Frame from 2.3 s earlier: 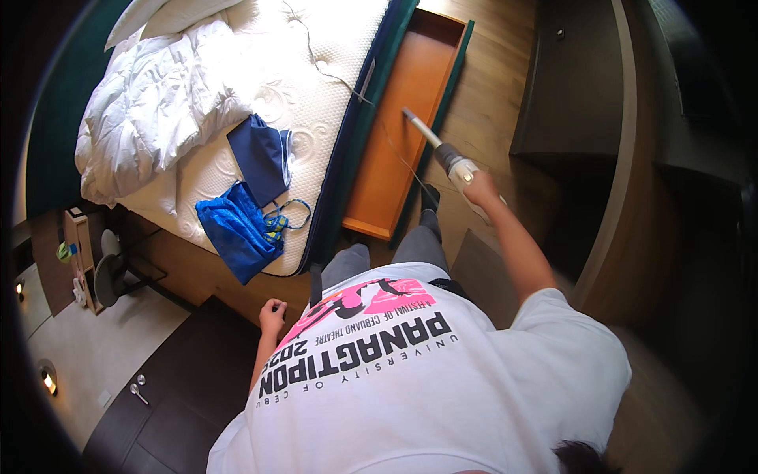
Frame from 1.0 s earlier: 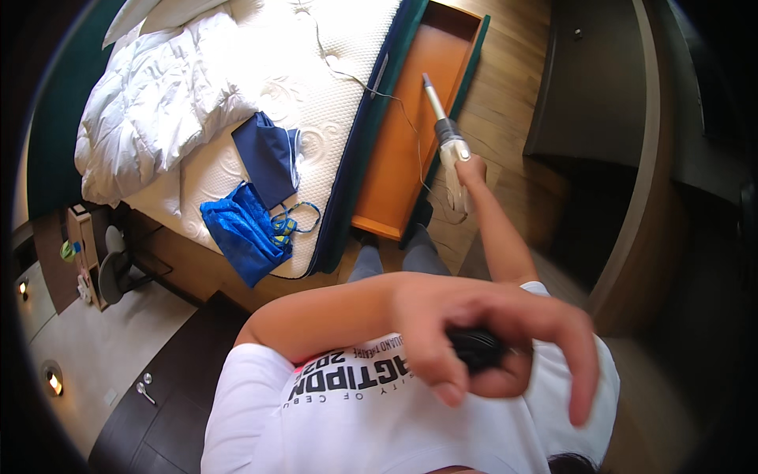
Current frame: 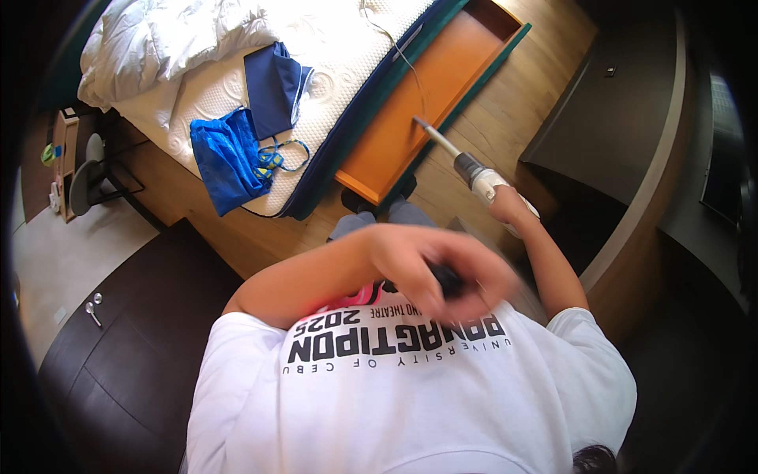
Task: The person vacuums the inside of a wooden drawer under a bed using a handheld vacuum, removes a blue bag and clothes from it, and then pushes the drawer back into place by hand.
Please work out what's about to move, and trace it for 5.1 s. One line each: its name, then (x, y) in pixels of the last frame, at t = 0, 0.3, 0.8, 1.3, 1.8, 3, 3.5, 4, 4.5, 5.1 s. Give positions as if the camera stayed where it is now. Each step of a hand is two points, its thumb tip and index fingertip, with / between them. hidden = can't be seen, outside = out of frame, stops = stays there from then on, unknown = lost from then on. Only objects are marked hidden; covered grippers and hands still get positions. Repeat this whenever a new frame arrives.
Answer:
white handheld vacuum cleaner: (474, 173) (480, 152) (498, 125) (492, 105) (516, 45) (560, 10) (559, 31) (586, 18) (579, 3) (605, 12)
small black clip: (444, 280) (252, 244) (338, 303) (402, 298) (451, 274) (509, 218) (503, 231) hidden hidden hidden
left hand: (417, 318)/(449, 318) (254, 228)/(262, 230) (325, 291)/(331, 295) (390, 288)/(396, 293) (435, 269)/(443, 273) (497, 209)/(502, 214) (496, 219)/(496, 224) (510, 201)/(514, 206) (512, 202)/(515, 207) (490, 175)/(496, 181)
right hand: (494, 202)/(494, 193) (507, 183)/(507, 172) (541, 139)/(531, 129) (538, 106)/(526, 98) (556, 38)/(541, 33) (587, 13)/(584, 11) (594, 39)/(588, 36) (643, 45)/(635, 34) (639, 24)/(629, 11) (655, 37)/(643, 24)

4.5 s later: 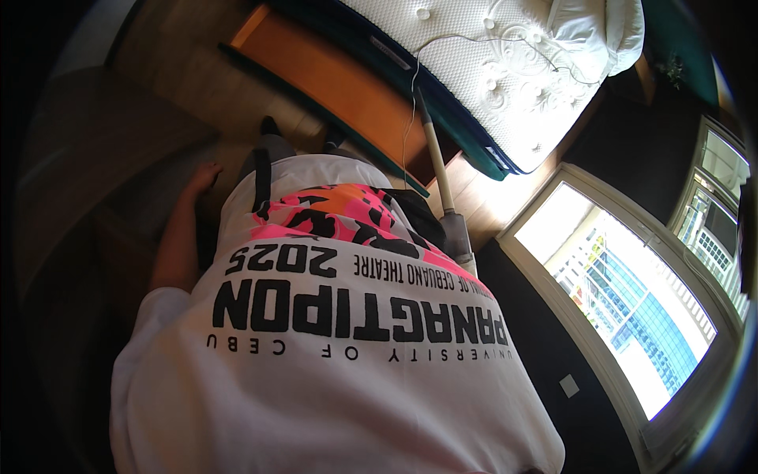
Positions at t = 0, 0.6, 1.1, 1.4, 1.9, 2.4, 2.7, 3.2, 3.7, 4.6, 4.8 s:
white handheld vacuum cleaner: (457, 239) (453, 259) (409, 136) (368, 87) (307, 49) (304, 53) (359, 84) (310, 63) (329, 66) (333, 83) (330, 102)
small black clip: hidden hidden hidden hidden (233, 196) (213, 154) (206, 148) (207, 142) (212, 131) (248, 63) (244, 53)
left hand: (220, 167)/(218, 173) (243, 133)/(238, 142) (225, 160)/(221, 164) (226, 193)/(224, 194) (226, 172)/(227, 179) (202, 132)/(206, 137) (194, 127)/(198, 131) (195, 120)/(199, 124) (208, 106)/(210, 111) (244, 57)/(244, 51) (246, 49)/(243, 43)
right hand: (457, 309)/(467, 298) (447, 322)/(457, 309) (437, 175)/(438, 164) (394, 118)/(393, 108) (333, 66)/(334, 58) (343, 71)/(339, 66) (394, 107)/(392, 97) (339, 92)/(341, 82) (334, 108)/(343, 100) (333, 121)/(338, 113) (337, 140)/(342, 131)

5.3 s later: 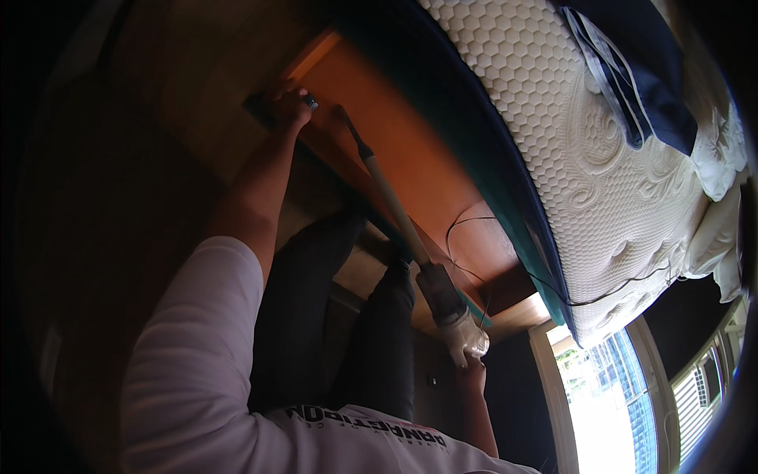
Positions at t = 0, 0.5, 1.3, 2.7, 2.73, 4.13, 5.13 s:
white handheld vacuum cleaner: (443, 301) (459, 327) (437, 335) (451, 331) (449, 332) (458, 375) (456, 457)
wooden drawer with green front: (403, 178) (403, 178) (403, 178) (403, 178) (403, 178) (403, 178) (416, 196)
folded navy cloth with white trim: (634, 73) (634, 73) (652, 75) (356, 73) stops
small black clip: (310, 102) (316, 106) (324, 93) stops
left hand: (303, 98)/(301, 91) (301, 85)/(301, 72) unknown
right hand: (459, 367)/(464, 351) (461, 386)/(465, 374) (434, 388)/(439, 379) (455, 391)/(458, 378) (454, 391)/(456, 379) (466, 439)/(470, 433) outside

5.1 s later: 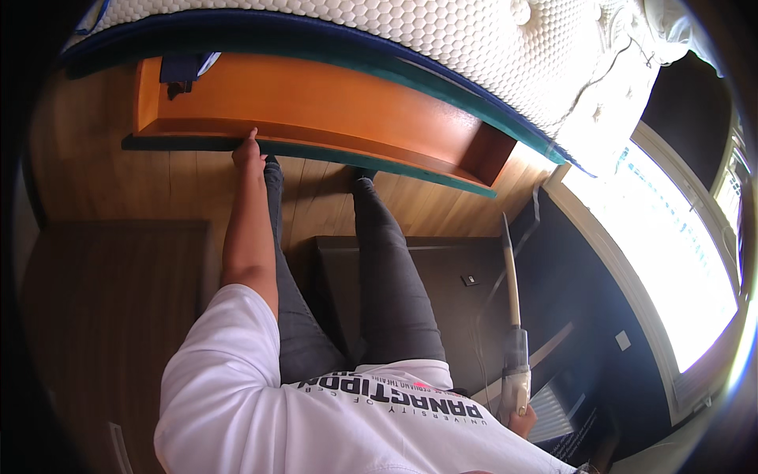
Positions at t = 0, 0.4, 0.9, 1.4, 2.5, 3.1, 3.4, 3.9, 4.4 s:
white handheld vacuum cleaner: (516, 357) (498, 343) (488, 343) (480, 342) (673, 117) (573, 59) stops
wooden drawer with green front: (326, 116) (323, 118) (316, 118) (324, 120) (331, 101) (331, 101) (341, 113) (337, 116) (341, 126)
left hand: (256, 126)/(252, 141) (257, 130)/(253, 145) (255, 124)/(247, 139) (252, 125)/(247, 136) (398, 56)/(412, 56) (266, 158)/(274, 119) (257, 147)/(270, 119) (258, 147)/(270, 122) (267, 140)/(273, 125)
right hand: (515, 412)/(518, 406) (502, 401)/(502, 398) (495, 399)/(496, 397) (490, 395)/(491, 389) (647, 126)/(651, 120) (423, 170)/(416, 189) (409, 154)/(413, 168) (408, 156)/(411, 163) (410, 157)/(411, 161)

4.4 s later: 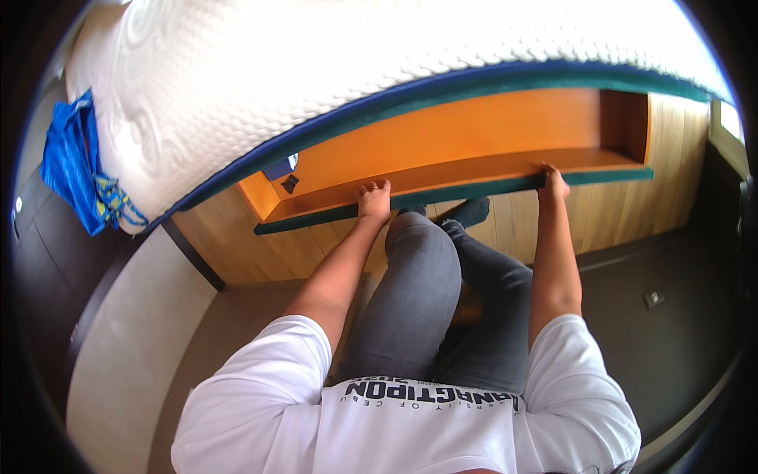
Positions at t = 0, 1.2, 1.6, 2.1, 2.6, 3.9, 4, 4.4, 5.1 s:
wooden drawer with green front: (462, 152) (414, 163) (407, 167) (418, 147) (418, 147) (418, 147) (418, 147) (418, 147) (402, 140)
left hand: (381, 198)/(384, 181) (303, 203)/(302, 213) (303, 203)/(303, 214) (321, 238)/(309, 240) (181, 286)/(178, 285) (115, 393)/(116, 384) (108, 372)/(111, 366) (228, 239)/(232, 233) (300, 210)/(301, 192)
right hand: (543, 162)/(547, 165) (556, 156)/(555, 160) (555, 158)/(551, 158) (556, 164)/(553, 175) (458, 283)/(460, 273) (200, 444)/(204, 430) (206, 417)/(215, 404) (323, 232)/(317, 231) (362, 174)/(352, 157)

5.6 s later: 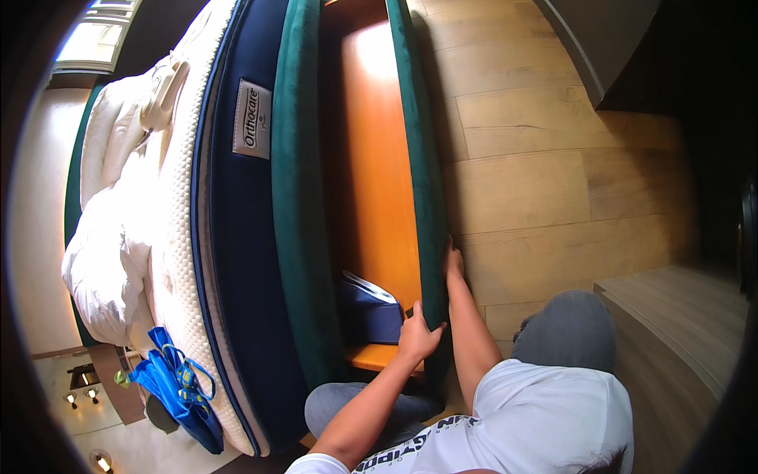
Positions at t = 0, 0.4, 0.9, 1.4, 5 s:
wooden drawer with green front: (388, 190) (395, 224) (387, 216) (382, 187) hidden
left hand: (442, 323)/(420, 305) (449, 320)/(428, 300) (437, 325)/(414, 308) (441, 322)/(419, 308) (417, 393)/(421, 403)
right hand: (448, 233)/(443, 248) (458, 213)/(450, 223) (450, 203)/(438, 209) (449, 194)/(439, 203) unknown

